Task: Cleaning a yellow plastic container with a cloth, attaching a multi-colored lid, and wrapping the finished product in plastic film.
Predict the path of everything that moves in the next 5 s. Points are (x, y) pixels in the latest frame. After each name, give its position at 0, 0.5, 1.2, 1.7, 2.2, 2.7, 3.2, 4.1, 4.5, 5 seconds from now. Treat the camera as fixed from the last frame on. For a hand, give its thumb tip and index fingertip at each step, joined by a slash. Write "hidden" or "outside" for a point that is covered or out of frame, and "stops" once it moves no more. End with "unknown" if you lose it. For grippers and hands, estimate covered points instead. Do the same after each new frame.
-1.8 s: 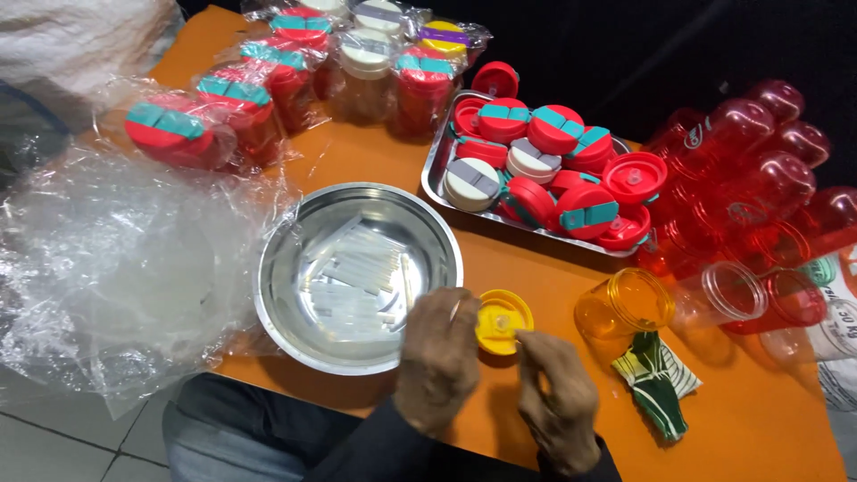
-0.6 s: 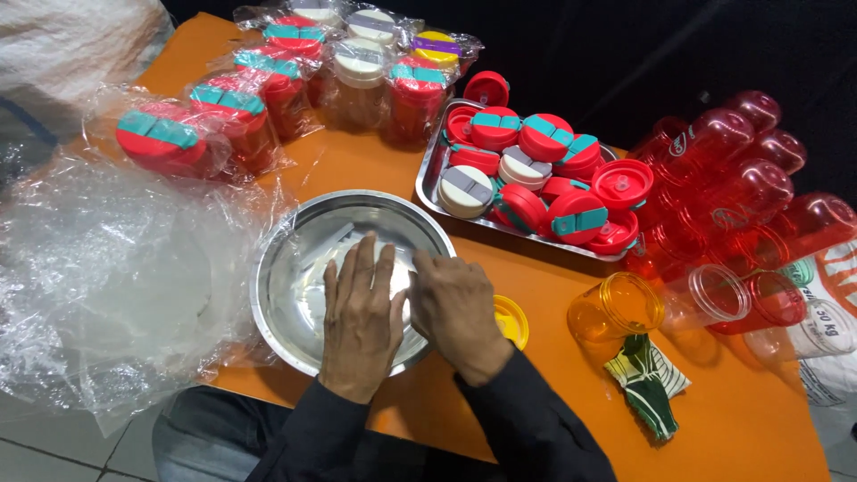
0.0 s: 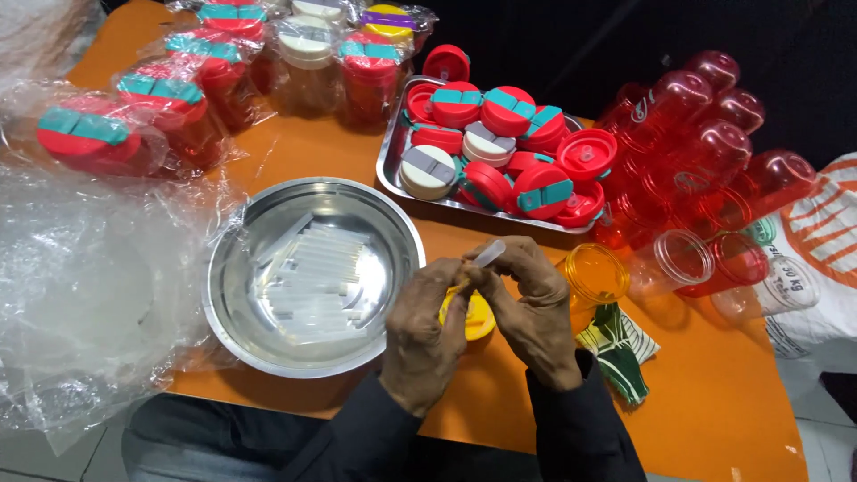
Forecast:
yellow lid with purple flap: (469, 313) (470, 292) (463, 263) stops
translucent plastic straw: (482, 260) (497, 250) (488, 251) (486, 255) stops
left hand: (466, 293)/(464, 267) (481, 321)/(468, 265) (470, 268)/(468, 258) (471, 272)/(471, 258) (469, 274)/(472, 264) (470, 273)/(472, 264) (473, 272)/(476, 264) (466, 276)/(477, 266) (468, 269)/(474, 262) (464, 272)/(463, 248)
right hand: (471, 269)/(471, 262) (487, 258)/(490, 250) (480, 258)/(478, 247) (481, 257)/(477, 251) (479, 261)/(480, 261) (471, 263)/(480, 252) (476, 261)/(473, 257) (470, 261)/(477, 263) (472, 262)/(475, 258) (471, 262)/(479, 250)

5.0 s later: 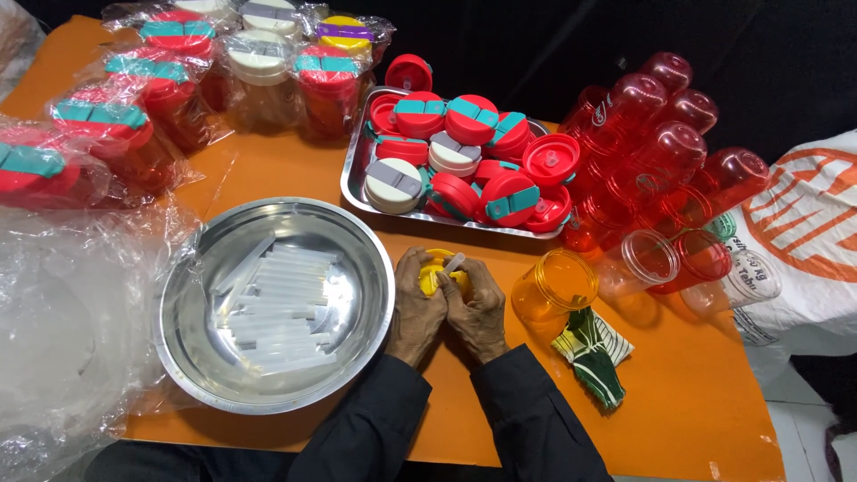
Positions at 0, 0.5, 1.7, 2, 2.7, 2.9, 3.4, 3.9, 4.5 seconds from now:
yellow lid with purple flap: (441, 274) (446, 278) (462, 315) (461, 331) (445, 340) (440, 336) (433, 332) (430, 329) (420, 329)
translucent plastic straw: (451, 266) (450, 269) (476, 271) (488, 295) (477, 325) (492, 310) (485, 303) (478, 307) (476, 301)
green and white patterned cloth: (592, 355) (592, 355) (562, 364) (551, 382) (519, 314) (475, 329) (483, 318) (498, 296) (449, 326)
left hand: (436, 282)/(434, 258) (456, 308)/(427, 251) (463, 317)/(448, 282) (445, 329)/(453, 311) (472, 376)/(422, 295) (468, 376)/(419, 296) (438, 354)/(415, 292) (456, 362)/(410, 289) (396, 319)/(418, 296)
right hand: (441, 273)/(448, 260) (470, 279)/(466, 260) (564, 388)/(560, 373) (571, 403)/(585, 394) (526, 357)/(512, 320) (496, 366)/(480, 330) (503, 350)/(487, 324) (515, 344)/(500, 309) (484, 351)/(455, 326)

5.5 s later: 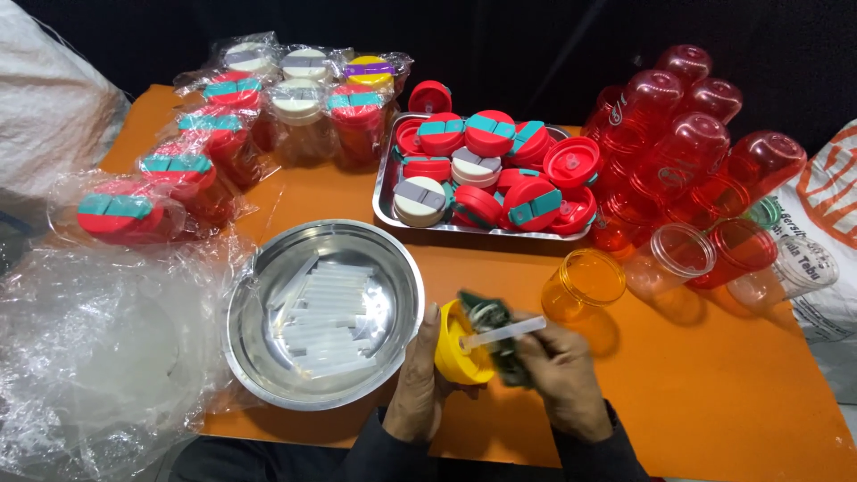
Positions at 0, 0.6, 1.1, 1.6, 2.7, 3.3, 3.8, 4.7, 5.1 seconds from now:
yellow lid with purple flap: (462, 344) (451, 326) (460, 322) (460, 326) (421, 315) (411, 306) (385, 281) (496, 242) (506, 251)
translucent plastic straw: (503, 332) (488, 302) (492, 305) (521, 287) (449, 294) (441, 280) (426, 256) hidden hidden
green and white patterned cloth: (495, 335) (556, 302) (517, 283) (481, 295) (553, 359) (598, 353) stops
transparent yellow-orange container: (583, 285) (583, 285) (583, 285) (583, 285) (583, 285) (583, 285) (531, 280) (495, 277) (504, 284)
left hand: (427, 308)/(468, 320) (433, 318)/(436, 296) (471, 339)/(441, 293) (465, 338)/(441, 294) (377, 294)/(422, 295) (365, 291)/(405, 283) (357, 278)/(369, 257) (529, 269)/(472, 194) (530, 282)/(484, 207)
right hand: (523, 333)/(514, 321) (570, 309)/(578, 294) (534, 315)/(531, 299) (509, 320)/(499, 303) (573, 341)/(569, 337) (554, 313)/(634, 259) (513, 289)/(562, 233) (486, 276)/(525, 243) (490, 287)/(522, 248)

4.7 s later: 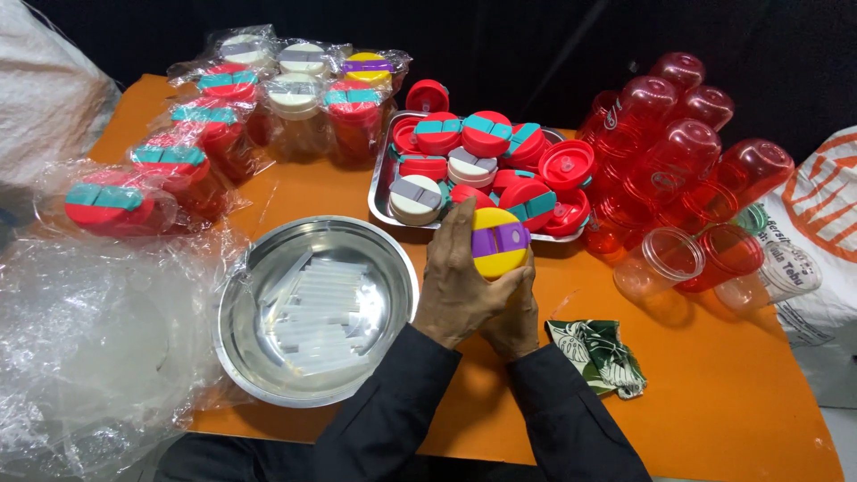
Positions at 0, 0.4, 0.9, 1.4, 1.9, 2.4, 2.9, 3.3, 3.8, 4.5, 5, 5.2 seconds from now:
yellow lid with purple flap: (497, 242) (506, 253) (495, 254) (497, 258) (496, 260) (490, 258) (493, 263) (490, 256) (492, 257) (494, 263) stops
transparent yellow-orange container: (497, 277) (504, 285) (491, 283) (486, 288) (485, 290) stops
left hand: (529, 270)/(474, 194) (528, 283)/(485, 208) (526, 289)/(463, 226) (516, 289)/(464, 241) (521, 289)/(464, 242) (512, 284)/(471, 248) (520, 288)/(465, 241) (498, 278)/(478, 246) (517, 286)/(472, 247) stops
right hand: (485, 277)/(523, 245) (488, 288)/(520, 250) (490, 300)/(513, 253) (506, 309)/(505, 253) (533, 259)/(541, 221) (479, 294)/(480, 225) (497, 296)/(469, 232) (475, 289)/(491, 237) (486, 289)/(491, 233) (484, 293)/(487, 229) (497, 305)/(466, 234) (497, 303)/(465, 239)

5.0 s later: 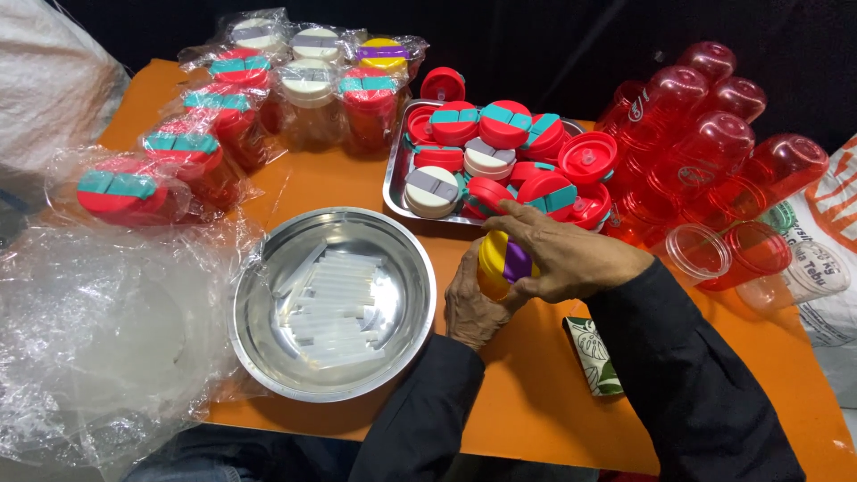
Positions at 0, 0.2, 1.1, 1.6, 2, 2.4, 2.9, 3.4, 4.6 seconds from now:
left hand: (532, 280)/(487, 235) (536, 278)/(489, 239) (535, 281)/(487, 236) (536, 282)/(487, 242) (532, 284)/(486, 236) (532, 283)/(486, 239) (533, 278)/(486, 240) (539, 286)/(487, 244) (516, 290)/(476, 241)
right hand: (512, 298)/(481, 226) (511, 296)/(480, 230) (485, 269)/(517, 229) (493, 273)/(511, 220) (506, 286)/(497, 223) (495, 286)/(503, 223) (498, 287)/(498, 221) (524, 297)/(499, 215) (495, 295)/(513, 198)

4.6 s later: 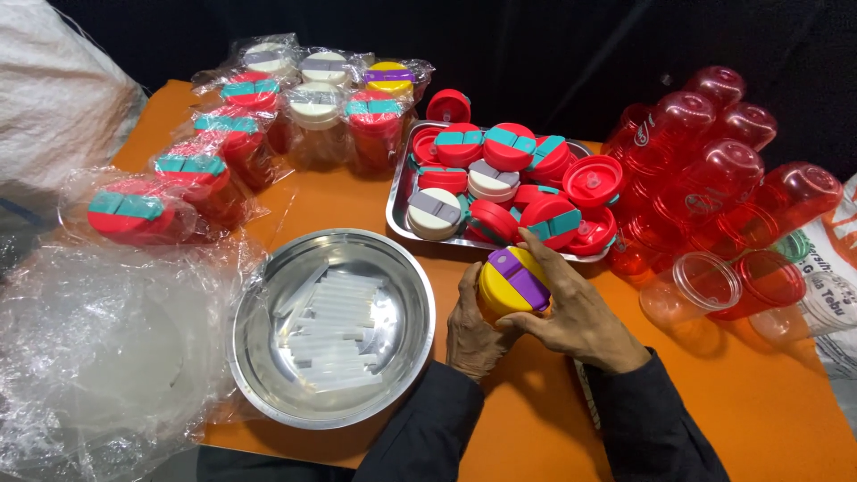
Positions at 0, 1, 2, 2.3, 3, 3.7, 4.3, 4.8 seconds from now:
yellow lid with purple flap: (516, 280) (515, 280) (514, 281) (515, 281) (514, 282) (515, 281) (533, 271) (539, 266)
transparent yellow-orange container: (499, 303) (502, 307) (503, 309) (504, 310) (508, 314) (510, 312) (515, 297) (514, 292)
left hand: (520, 315)/(480, 264) (501, 316)/(477, 265) (523, 310)/(476, 267) (529, 316)/(476, 266) (515, 308)/(475, 267) (514, 304)/(477, 268) (505, 328)/(467, 272) (503, 395)/(491, 358)
right hand: (497, 322)/(517, 224) (485, 321)/(552, 248) (500, 317)/(555, 253) (499, 320)/(556, 242) (492, 318)/(544, 259) (491, 317)/(546, 256) (508, 304)/(558, 257) (509, 332)/(564, 292)

